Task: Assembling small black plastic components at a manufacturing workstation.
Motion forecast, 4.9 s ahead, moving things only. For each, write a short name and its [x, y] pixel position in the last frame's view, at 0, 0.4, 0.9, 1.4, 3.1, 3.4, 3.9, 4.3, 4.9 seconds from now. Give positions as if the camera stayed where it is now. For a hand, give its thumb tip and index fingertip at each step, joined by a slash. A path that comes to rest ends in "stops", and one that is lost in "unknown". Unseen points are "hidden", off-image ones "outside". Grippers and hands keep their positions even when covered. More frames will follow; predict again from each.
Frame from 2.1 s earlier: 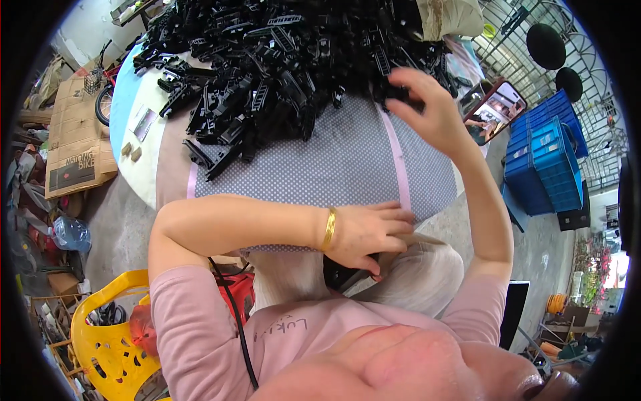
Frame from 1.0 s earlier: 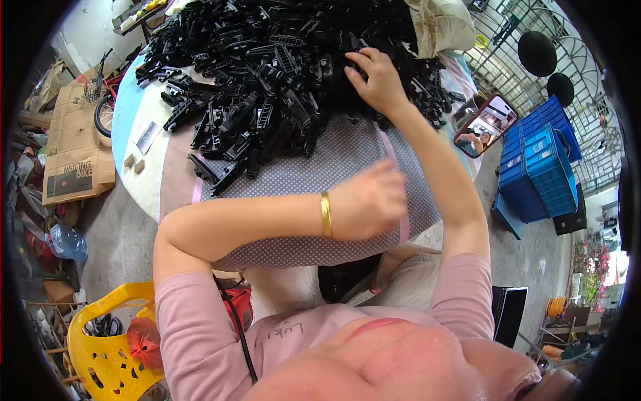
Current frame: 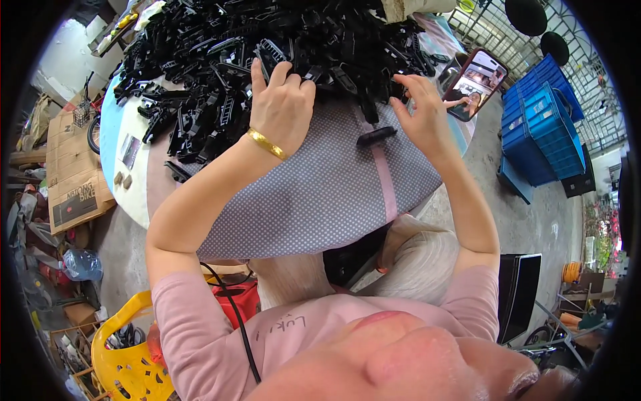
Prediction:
black plastic ribbed clip: hidden [353, 151] [345, 134] [337, 118] [361, 177] [366, 189] stops
black plastic cover piece: [377, 136] [382, 145] [376, 123] [374, 117] hidden hidden hidden hidden hidden
black plastic ribbed clip: hidden hidden hidden hidden hidden hidden [334, 93] [337, 108] [342, 106]
black plastic cover piece: hidden hidden hidden hidden hidden hidden [394, 76] [364, 110] [359, 110]
left hand: [304, 96]/[304, 91] [339, 157]/[346, 140] [345, 145]/[344, 127] [347, 127]/[347, 110] [306, 73]/[277, 37] [280, 75]/[260, 41] [333, 97]/[343, 82] [342, 121]/[346, 103] [344, 119]/[343, 93]
right hand: [395, 100]/[397, 77] [391, 155]/[385, 131] [379, 139]/[375, 114] [375, 129]/[376, 107] [378, 182]/[379, 164] [385, 103]/[392, 87] [388, 83]/[391, 61] [372, 115]/[355, 94] [358, 120]/[354, 95]

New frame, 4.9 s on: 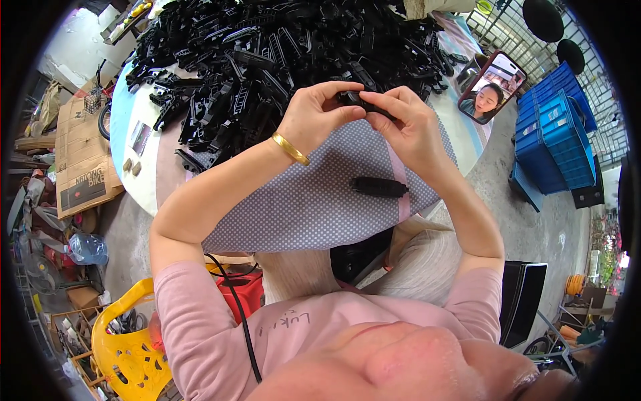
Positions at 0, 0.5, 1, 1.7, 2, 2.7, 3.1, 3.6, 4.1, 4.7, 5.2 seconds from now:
black plastic ribbed clip: [359, 101] [373, 110] [373, 153] [387, 173] stops
black plastic ribbed clip: hidden hidden hidden [351, 84] [343, 89] [347, 110] [358, 114] [371, 118] [372, 131] [372, 159] [372, 159]
black plastic cover piece: hidden hidden hidden [369, 72] [372, 86] [378, 100] hidden hidden hidden hidden hidden
black plastic ribbed clip: hidden hidden hidden hidden hidden hidden hidden hidden hidden [260, 63] [342, 79]
left hand: [360, 115]/[359, 88] [362, 122]/[368, 98] [364, 165]/[374, 140] [334, 101]/[345, 91] [338, 79]/[345, 71] [348, 87]/[356, 84] [358, 95]/[359, 105] [358, 126]/[369, 101] [365, 143]/[370, 117] [249, 69]/[256, 52] [346, 83]/[342, 77]
right hand: [374, 117]/[371, 90] [375, 133]/[379, 104] [392, 164]/[389, 146] [371, 85]/[373, 60] [376, 107]/[373, 82] [385, 113]/[374, 85] [379, 126]/[363, 100] [377, 138]/[375, 99] [380, 149]/[380, 125] [389, 85]/[388, 71] [390, 78]/[390, 59]

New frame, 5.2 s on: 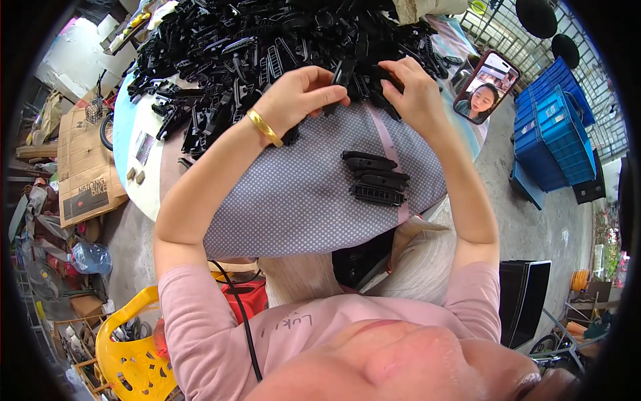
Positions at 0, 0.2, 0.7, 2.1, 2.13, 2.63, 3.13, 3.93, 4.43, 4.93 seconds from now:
black plastic ribbed clip: [337, 86] [341, 103] [342, 108] [366, 138] [361, 140] [360, 151] stops
black plastic cover piece: [389, 78] [383, 90] [363, 111] hidden hidden hidden hidden hidden hidden hidden
black plastic ribbed clip: hidden hidden hidden hidden hidden [274, 57] [329, 71] [349, 111] [355, 113] [356, 106]
black plastic cover piece: hidden hidden hidden hidden hidden [383, 99] [392, 92] [381, 101] [371, 111] hidden
left hand: [341, 90]/[337, 85] [353, 109]/[349, 90] [347, 125]/[344, 100] [358, 121]/[354, 95] [354, 114]/[348, 83] [271, 70]/[267, 43] [330, 95]/[340, 79] [347, 122]/[358, 104] [339, 128]/[357, 104] [351, 126]/[355, 97]
right hand: [384, 84]/[383, 65] [383, 96]/[387, 81] [360, 122]/[368, 107] [371, 151]/[374, 135] [371, 155]/[374, 139] [381, 110]/[388, 85] [400, 97]/[396, 72] [385, 114]/[378, 87] [379, 108]/[374, 100] [373, 110]/[375, 99]

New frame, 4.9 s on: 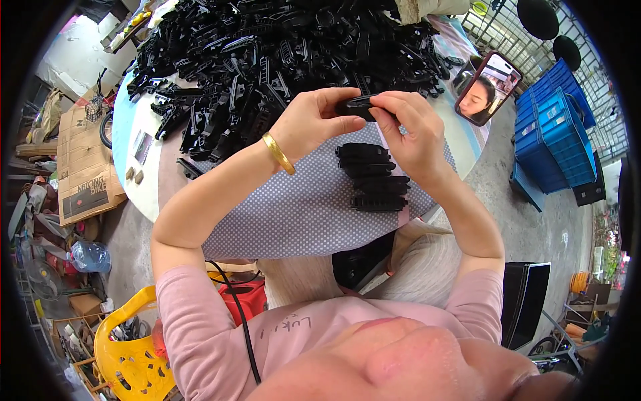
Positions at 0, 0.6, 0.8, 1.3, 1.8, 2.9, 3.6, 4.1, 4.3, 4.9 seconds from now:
black plastic ribbed clip: [358, 106] [365, 118] [367, 119] [364, 110] [366, 116] [355, 134] [403, 186] hidden hidden hidden
left hand: [353, 126]/[357, 97] [352, 129]/[365, 100] [354, 130]/[366, 104] [352, 128]/[359, 96] [355, 132]/[363, 103] [250, 176]/[243, 96] [284, 160]/[268, 100] [311, 133]/[313, 114] [327, 137]/[329, 126] [323, 145]/[331, 135]
right hand: [376, 111]/[377, 99] [375, 140]/[376, 102] [375, 139]/[378, 110] [370, 134]/[370, 104] [372, 132]/[372, 106] [365, 171]/[354, 123] [405, 230]/[393, 201] [426, 237]/[434, 227] [415, 194]/[420, 183] [362, 105]/[356, 90]

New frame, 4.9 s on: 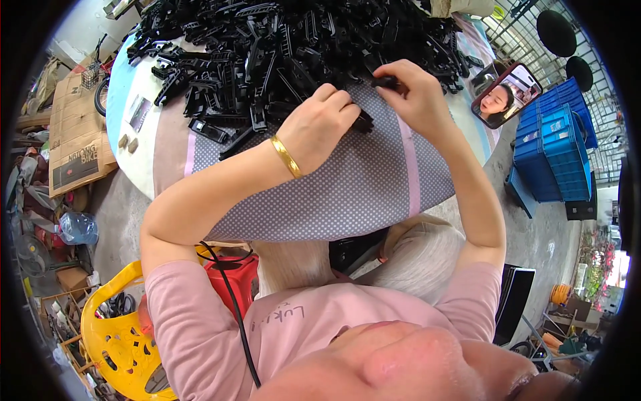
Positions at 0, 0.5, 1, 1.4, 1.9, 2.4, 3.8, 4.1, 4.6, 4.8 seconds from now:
black plastic ribbed clip: [360, 120] [364, 123] [367, 127] [368, 122] [372, 119] [383, 124] [386, 182] stops
black plastic cover piece: [387, 82] [410, 113] [392, 111] [394, 114] hidden hidden hidden hidden hidden hidden
black plastic ribbed clip: hidden hidden hidden hidden hidden hidden [365, 100] [368, 104] [387, 128] [382, 130]
black plastic cover piece: hidden hidden hidden hidden hidden hidden [397, 21] [394, 101] hidden hidden
left hand: [341, 126]/[349, 116] [365, 141]/[364, 116] [368, 123]/[372, 96] [369, 134]/[372, 102] [369, 132]/[372, 101] [371, 136]/[379, 107] [361, 105]/[369, 87] [356, 95]/[369, 84] [362, 105]/[370, 118] [369, 133]/[368, 118]
right hand: [384, 91]/[380, 74] [408, 122]/[408, 104] [392, 128]/[392, 100] [392, 130]/[394, 100] [382, 140]/[384, 106] [381, 147]/[392, 112] [391, 31]/[401, 11] [401, 118]/[392, 86] [388, 140]/[378, 105] [380, 145]/[369, 107]

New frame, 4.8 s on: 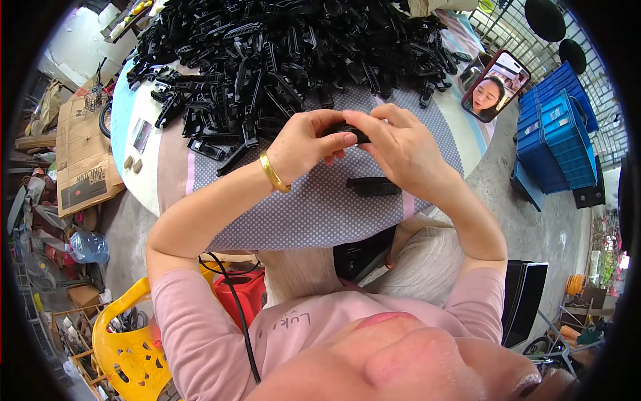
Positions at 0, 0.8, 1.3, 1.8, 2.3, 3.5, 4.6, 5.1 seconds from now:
black plastic ribbed clip: [349, 133] [364, 137] [368, 154] stops
black plastic ribbed clip: hidden hidden hidden [302, 82] [325, 103] [337, 108] [371, 150] [373, 156]
black plastic cover piece: hidden hidden hidden [400, 19] [381, 89] hidden hidden hidden
black plastic cover piece: hidden hidden hidden hidden hidden hidden [386, 11] [389, 34]
left hand: [355, 139]/[355, 124] [345, 150]/[354, 123] [292, 93]/[310, 72] [298, 92]/[306, 78] [343, 111]/[342, 89] [340, 115]/[340, 90] [362, 158]/[368, 138] [310, 94]/[324, 72]
right hand: [368, 150]/[351, 113] [368, 153]/[368, 127] [390, 157]/[384, 139] [394, 27]/[403, 12] [382, 96]/[379, 67] [349, 125]/[342, 97] [381, 17]/[385, 7] [383, 52]/[378, 23]

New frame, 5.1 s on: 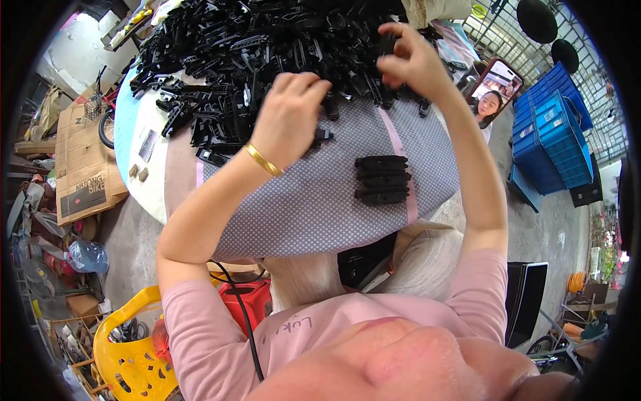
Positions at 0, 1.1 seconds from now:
black plastic ribbed clip: [329, 103] [328, 148]
black plastic cover piece: [388, 46] [352, 137]
left hand: [314, 105]/[327, 84] [341, 105]/[348, 124]
right hand: [382, 63]/[377, 35] [362, 145]/[347, 122]

